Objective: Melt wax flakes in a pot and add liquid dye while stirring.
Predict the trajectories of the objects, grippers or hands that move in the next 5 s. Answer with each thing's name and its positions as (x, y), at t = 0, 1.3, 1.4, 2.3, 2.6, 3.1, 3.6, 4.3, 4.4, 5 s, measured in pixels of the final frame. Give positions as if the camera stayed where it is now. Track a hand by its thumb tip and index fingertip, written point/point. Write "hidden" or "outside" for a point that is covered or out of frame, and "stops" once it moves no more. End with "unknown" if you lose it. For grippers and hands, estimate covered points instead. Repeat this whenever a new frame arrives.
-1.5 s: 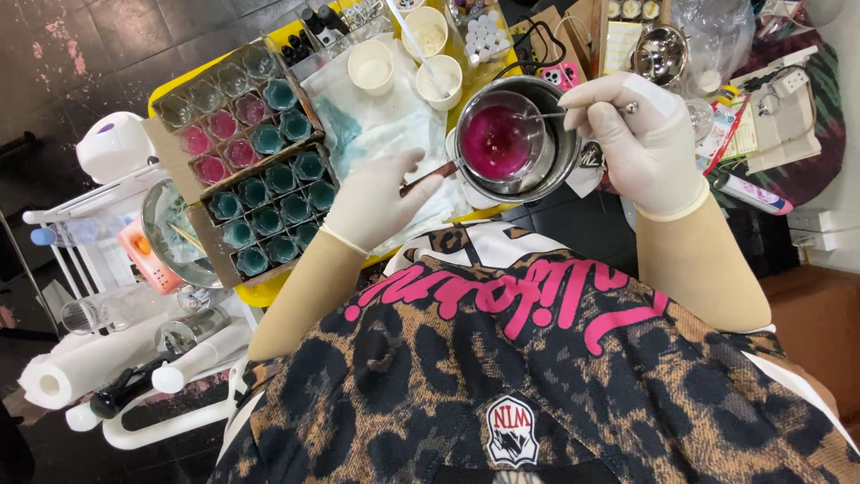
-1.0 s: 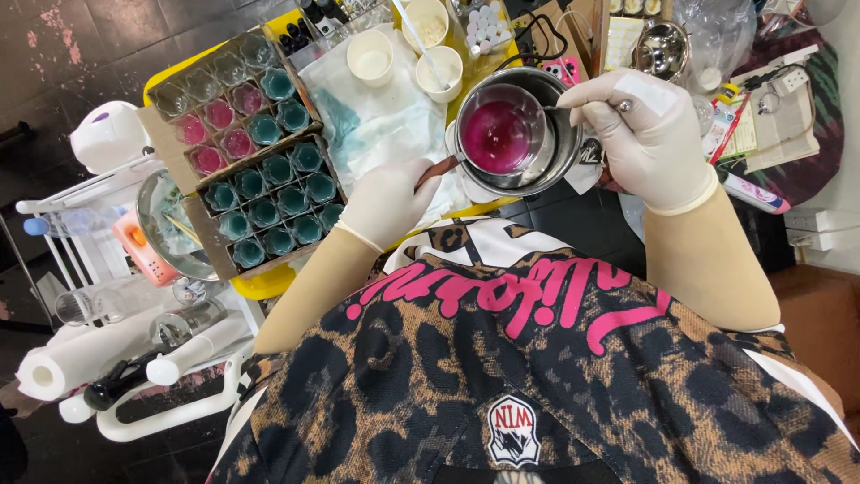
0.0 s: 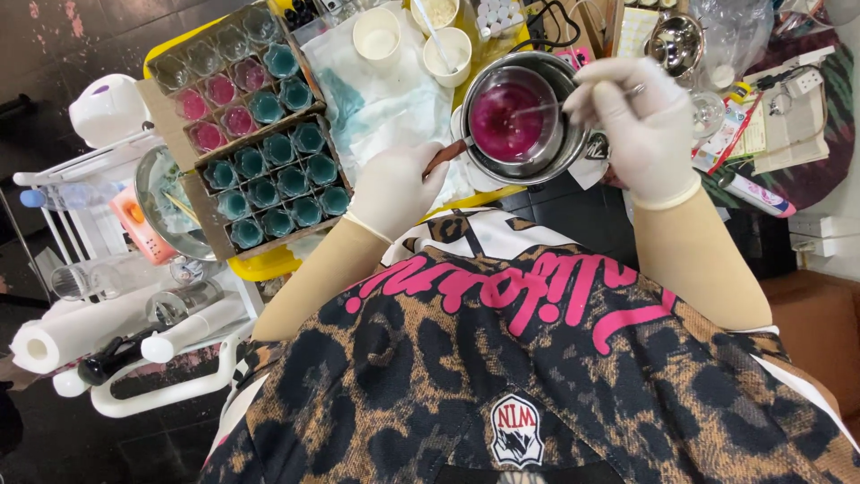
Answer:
thin metal stirring rod: (564, 104) (530, 151) (548, 134) (564, 113) (567, 100) (567, 115) (581, 115) (569, 121) (564, 139) (545, 130)
left hand: (445, 166)/(439, 164) (448, 165)/(442, 159) (449, 165)/(443, 158) (449, 165)/(451, 154) stops
right hand: (601, 82)/(590, 82) (553, 159)/(547, 154) (574, 135)/(567, 134) (594, 98)/(583, 109) (603, 91)/(593, 92) (598, 95)/(588, 96) (617, 102)/(606, 100) (600, 120)/(594, 116) (591, 138)/(581, 134) (567, 138)/(558, 134)

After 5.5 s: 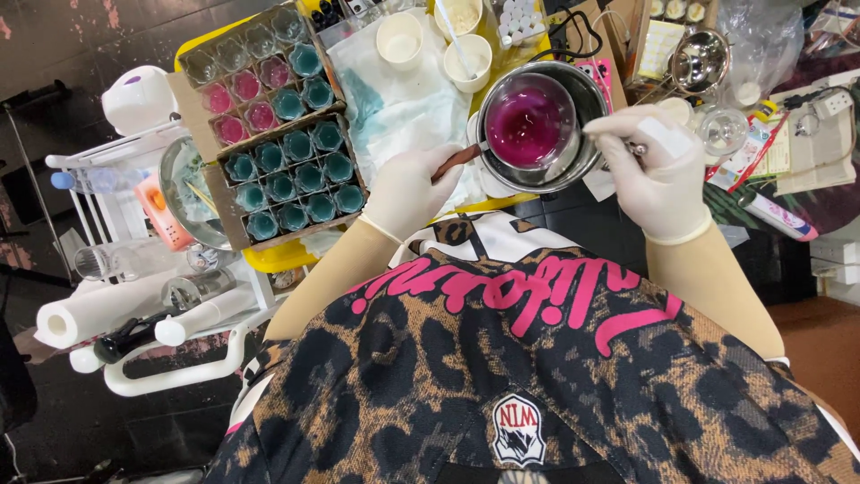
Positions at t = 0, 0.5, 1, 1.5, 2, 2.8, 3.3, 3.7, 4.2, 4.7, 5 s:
thin metal stirring rod: (571, 129) (566, 125) (601, 116) (596, 119) (597, 105) (577, 126) (558, 138) (558, 132) (539, 152) (537, 146) (538, 154)
left hand: (458, 169)/(463, 159) (462, 169)/(472, 152) (470, 166)/(481, 150) (470, 164)/(478, 144) (467, 167)/(472, 147) (454, 165)/(460, 149) stops
right hand: (603, 137)/(595, 129) (591, 136)/(584, 136) (631, 101)/(620, 96) (623, 108)/(611, 103) (623, 100)/(613, 97) (609, 128)/(599, 119) (585, 146)/(576, 137) (585, 139)/(577, 133) (554, 158)/(549, 147) (559, 155)/(552, 147) (556, 167)/(548, 156)

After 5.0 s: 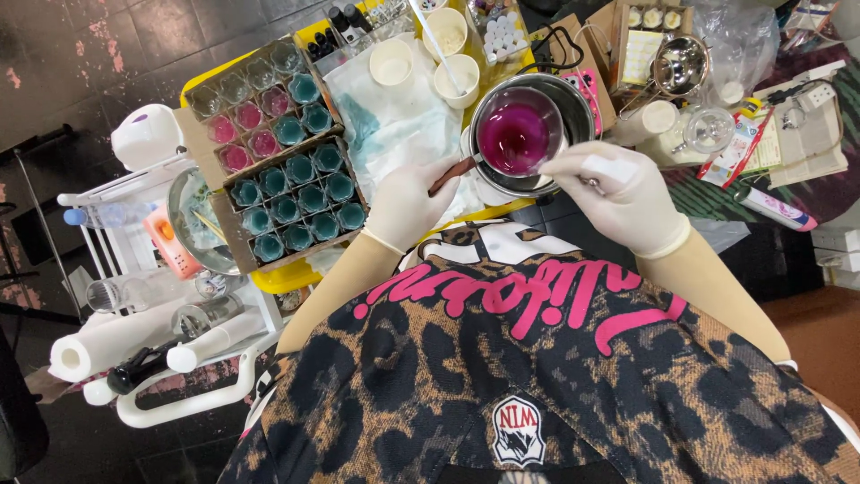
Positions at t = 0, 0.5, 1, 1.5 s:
thin metal stirring rod: (537, 167) (553, 139) stops
right hand: (556, 178)/(547, 168) (578, 152)/(571, 147) (578, 144)/(570, 134) (579, 149)/(570, 141)

